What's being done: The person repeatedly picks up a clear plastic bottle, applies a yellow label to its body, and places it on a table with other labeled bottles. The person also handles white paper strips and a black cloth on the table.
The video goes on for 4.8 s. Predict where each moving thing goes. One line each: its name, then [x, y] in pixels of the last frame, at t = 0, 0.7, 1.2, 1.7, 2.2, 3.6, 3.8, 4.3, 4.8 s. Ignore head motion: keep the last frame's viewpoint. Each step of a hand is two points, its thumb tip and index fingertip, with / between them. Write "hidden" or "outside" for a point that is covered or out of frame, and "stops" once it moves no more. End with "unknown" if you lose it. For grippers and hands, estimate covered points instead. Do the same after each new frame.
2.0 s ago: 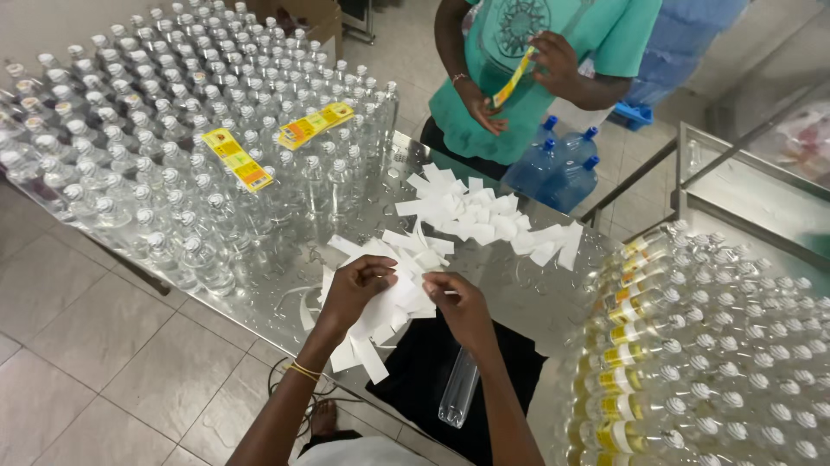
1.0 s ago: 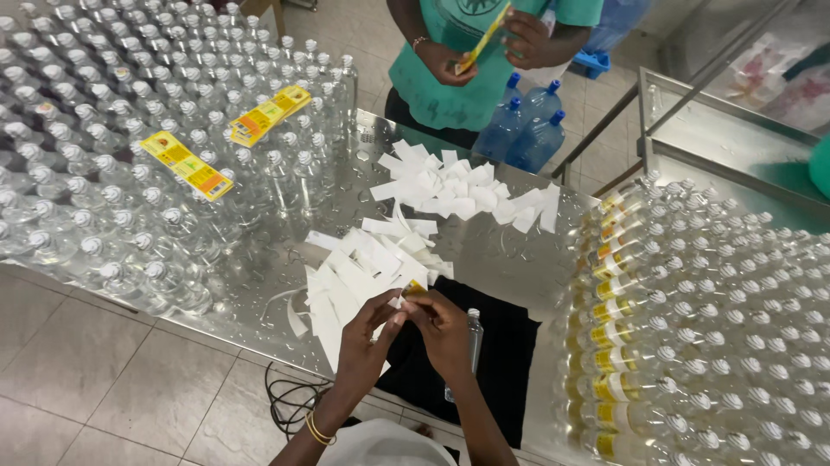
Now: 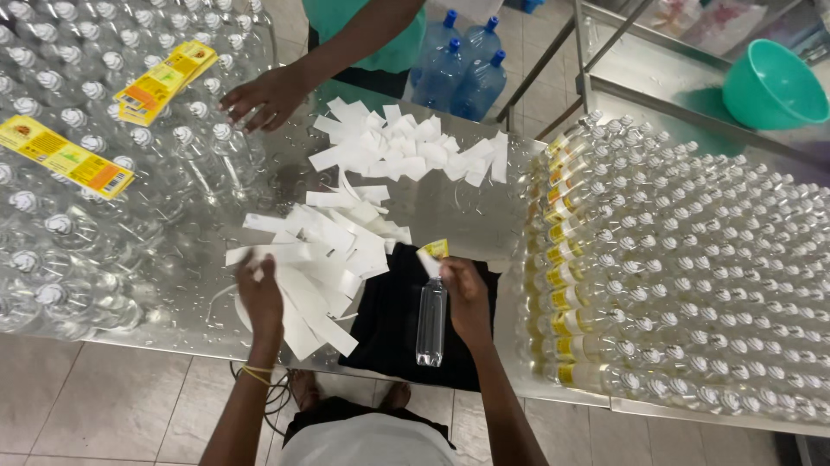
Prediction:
clear plastic bottle: [431, 321] [431, 321] [431, 321] [431, 321] [431, 321] [438, 313] [448, 317] [491, 317] [521, 341]
yellow label: [433, 256] [422, 319] [426, 340] [427, 340] [428, 341] [474, 336] [476, 348] [485, 336] [494, 329]
white backing paper strip: [270, 254] [296, 224] [296, 224] [296, 224] [296, 224] hidden hidden hidden hidden
left hand: [268, 252]/[247, 250] [412, 322]/[409, 317] [417, 335]/[404, 337] [422, 334]/[409, 340] [421, 336]/[407, 341] [460, 316]/[437, 303] [474, 329]/[449, 308] [514, 342]/[469, 266] [510, 379]/[509, 328]
right hand: [446, 271]/[442, 263] [464, 361]/[463, 340] [447, 343]/[445, 346] [448, 341]/[444, 344] [448, 343]/[445, 347] [452, 354]/[482, 321] [463, 347]/[486, 313] [512, 334]/[551, 285] [557, 335]/[576, 319]

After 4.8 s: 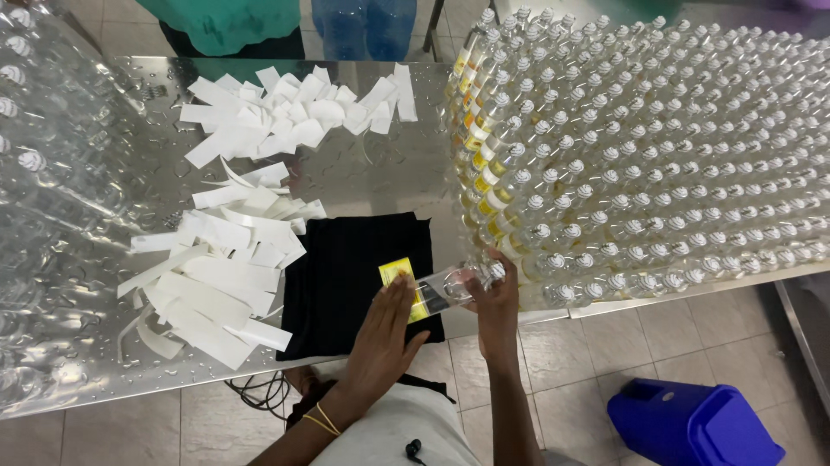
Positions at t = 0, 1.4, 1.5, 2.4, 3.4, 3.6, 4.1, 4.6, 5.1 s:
clear plastic bottle: [444, 289] [519, 301] stops
clear plastic bottle: hidden hidden hidden hidden [168, 311] [279, 298] [293, 299] stops
yellow label: [403, 287] [494, 301] stops
yellow label: hidden hidden hidden outside outside outside [10, 226] [306, 256] [327, 278]
white backing paper strip: hidden hidden hidden hidden hidden hidden outside [297, 256] [321, 279]
black cloth: [359, 285] [359, 285] [361, 284] [309, 288] [295, 288] stops
left hand: [431, 333]/[413, 284] [417, 300]/[411, 284] [383, 278]/[383, 256] [309, 273]/[304, 248] outside outside outside [277, 262]/[275, 250] [309, 269]/[311, 259]
right hand: [468, 275]/[488, 252] [457, 313]/[459, 294] [410, 320]/[408, 302] [257, 347]/[270, 310] [130, 337]/[169, 286] [245, 283]/[285, 256] [272, 278]/[302, 236] [288, 271]/[295, 235] [308, 273]/[315, 255]

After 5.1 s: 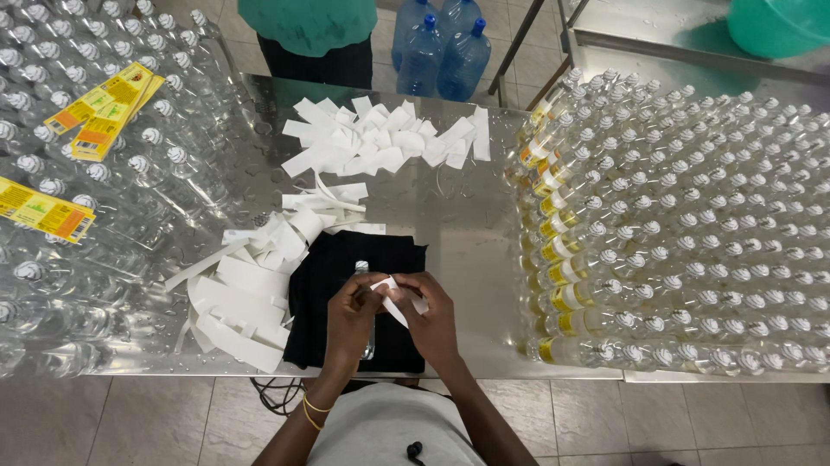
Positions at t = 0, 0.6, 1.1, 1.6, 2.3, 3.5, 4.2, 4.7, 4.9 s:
yellow label: [396, 299] [358, 299] [375, 321] [384, 327] [401, 279] [364, 314] [359, 327] [364, 333] [362, 334]
white backing paper strip: [396, 299] [356, 299] [372, 321] [371, 309] [240, 277] hidden hidden hidden hidden
left hand: [385, 287]/[386, 278] [333, 272]/[330, 257] [361, 293]/[357, 275] [349, 300]/[367, 306] [216, 271]/[204, 262] [351, 317]/[347, 312] [329, 322]/[330, 329] [339, 329]/[339, 338] [338, 331]/[337, 342]
right hand: [388, 291]/[394, 276] [411, 324]/[409, 321] [399, 299]/[404, 288] [389, 304]/[393, 303] [428, 271]/[432, 260] [389, 354]/[379, 322] [376, 333]/[381, 335] stops

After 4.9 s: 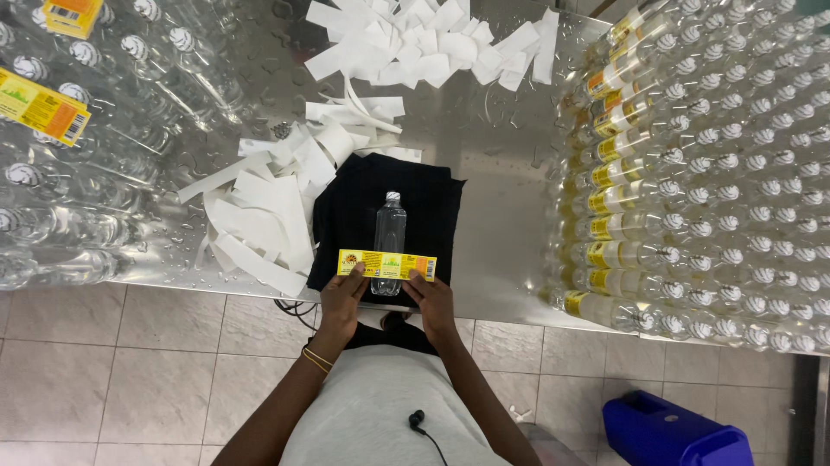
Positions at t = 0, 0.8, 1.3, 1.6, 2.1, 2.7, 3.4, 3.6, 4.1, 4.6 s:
clear plastic bottle: [388, 243] [388, 243] [394, 242] [401, 232] [416, 233] [523, 261] [574, 293] [583, 266] hidden hidden
yellow label: [386, 265] [386, 271] [391, 268] [405, 260] [432, 269] [481, 268] [536, 284] [560, 265] hidden hidden
left hand: [364, 262]/[360, 271] [362, 267]/[359, 272] [376, 265]/[369, 270] [369, 249]/[357, 249] [431, 241]/[406, 223] [504, 277]/[505, 226] [530, 309]/[540, 264] [542, 286]/[550, 234] [459, 267]/[454, 243] [180, 236]/[231, 173]
right hand: [409, 270]/[408, 272] [407, 273]/[408, 273] [388, 277]/[411, 264] [405, 269]/[434, 255] [419, 277]/[447, 240] [502, 265]/[581, 212] [576, 313]/[590, 272] [585, 274]/[595, 247] [565, 275]/[569, 249] [230, 174]/[213, 139]

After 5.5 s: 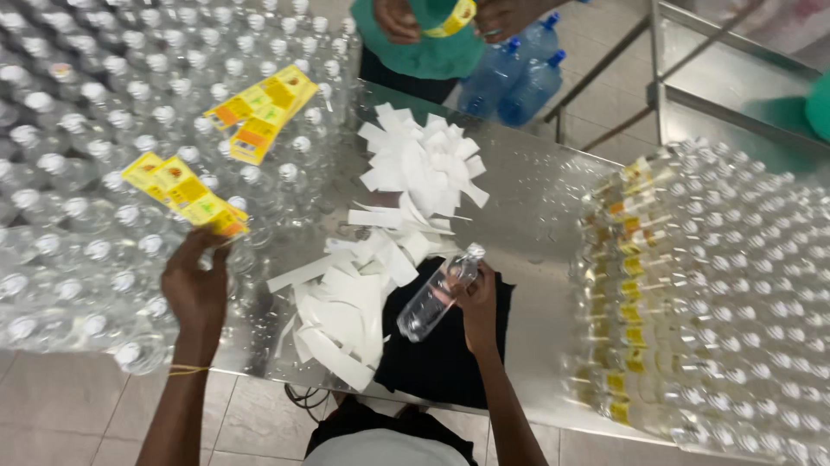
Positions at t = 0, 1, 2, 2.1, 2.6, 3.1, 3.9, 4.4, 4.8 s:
clear plastic bottle: [438, 295] [505, 340] [461, 341] stops
yellow label: [197, 198] [414, 315] [416, 318] [442, 324] [490, 332] [503, 354] [498, 368] [457, 355] [487, 337]
white backing paper strip: hidden [416, 315] [417, 319] [443, 325] [489, 331] [501, 353] [496, 367] [457, 355] [483, 336]
left hand: [229, 247]/[223, 239] [392, 323]/[379, 314] [392, 323]/[378, 309] [409, 322]/[402, 306] [467, 329]/[466, 318] [489, 330]/[489, 322] [481, 343]/[483, 329] [460, 329]/[443, 294] [480, 347]/[486, 331]
right hand: [452, 280]/[475, 261] [519, 337]/[514, 326] [458, 358]/[461, 338] [460, 354]/[465, 335] [481, 340]/[498, 312] [503, 333]/[501, 320] [508, 333]/[506, 330] [513, 338]/[507, 320] [499, 336]/[485, 331]

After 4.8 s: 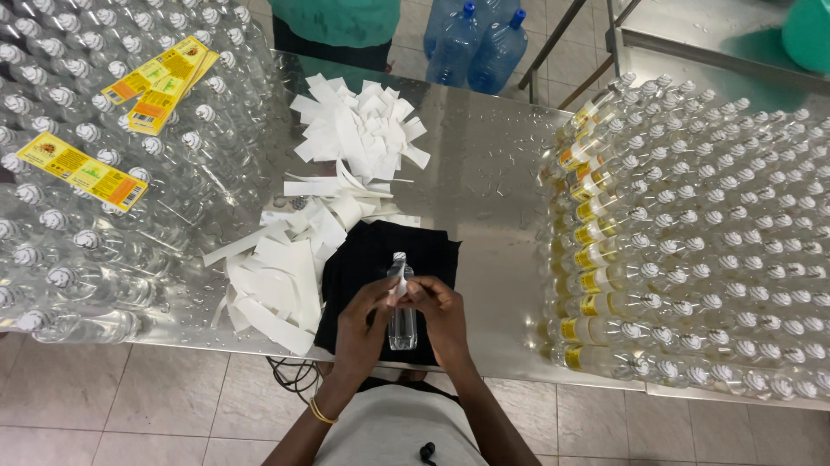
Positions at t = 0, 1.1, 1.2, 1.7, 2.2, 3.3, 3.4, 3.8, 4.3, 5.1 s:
clear plastic bottle: [401, 303] [401, 303] [401, 303] [401, 303] [401, 303] [401, 303] [401, 303] [401, 303] [405, 291] [424, 292]
yellow label: [398, 287] [458, 249] [451, 250] [398, 300] [405, 316] [401, 327] [401, 327] [399, 326] [413, 316] [442, 327]
white backing paper strip: [396, 287] [276, 257] hidden hidden hidden hidden hidden hidden hidden hidden
left hand: [391, 297]/[398, 282] [277, 252]/[231, 245] [316, 262]/[314, 254] [386, 298]/[391, 296] [397, 318]/[391, 320] [389, 332]/[375, 327] [388, 332]/[372, 326] [391, 329]/[382, 333] [377, 315]/[380, 316] [434, 296]/[413, 280]
right hand: [411, 285]/[402, 284] [482, 258]/[477, 252] [473, 259]/[467, 253] [459, 312]/[451, 294] [429, 322]/[424, 323] [427, 325]/[425, 327] [425, 325]/[425, 327] [418, 328]/[421, 327] [417, 327]/[448, 307] [451, 313]/[455, 285]

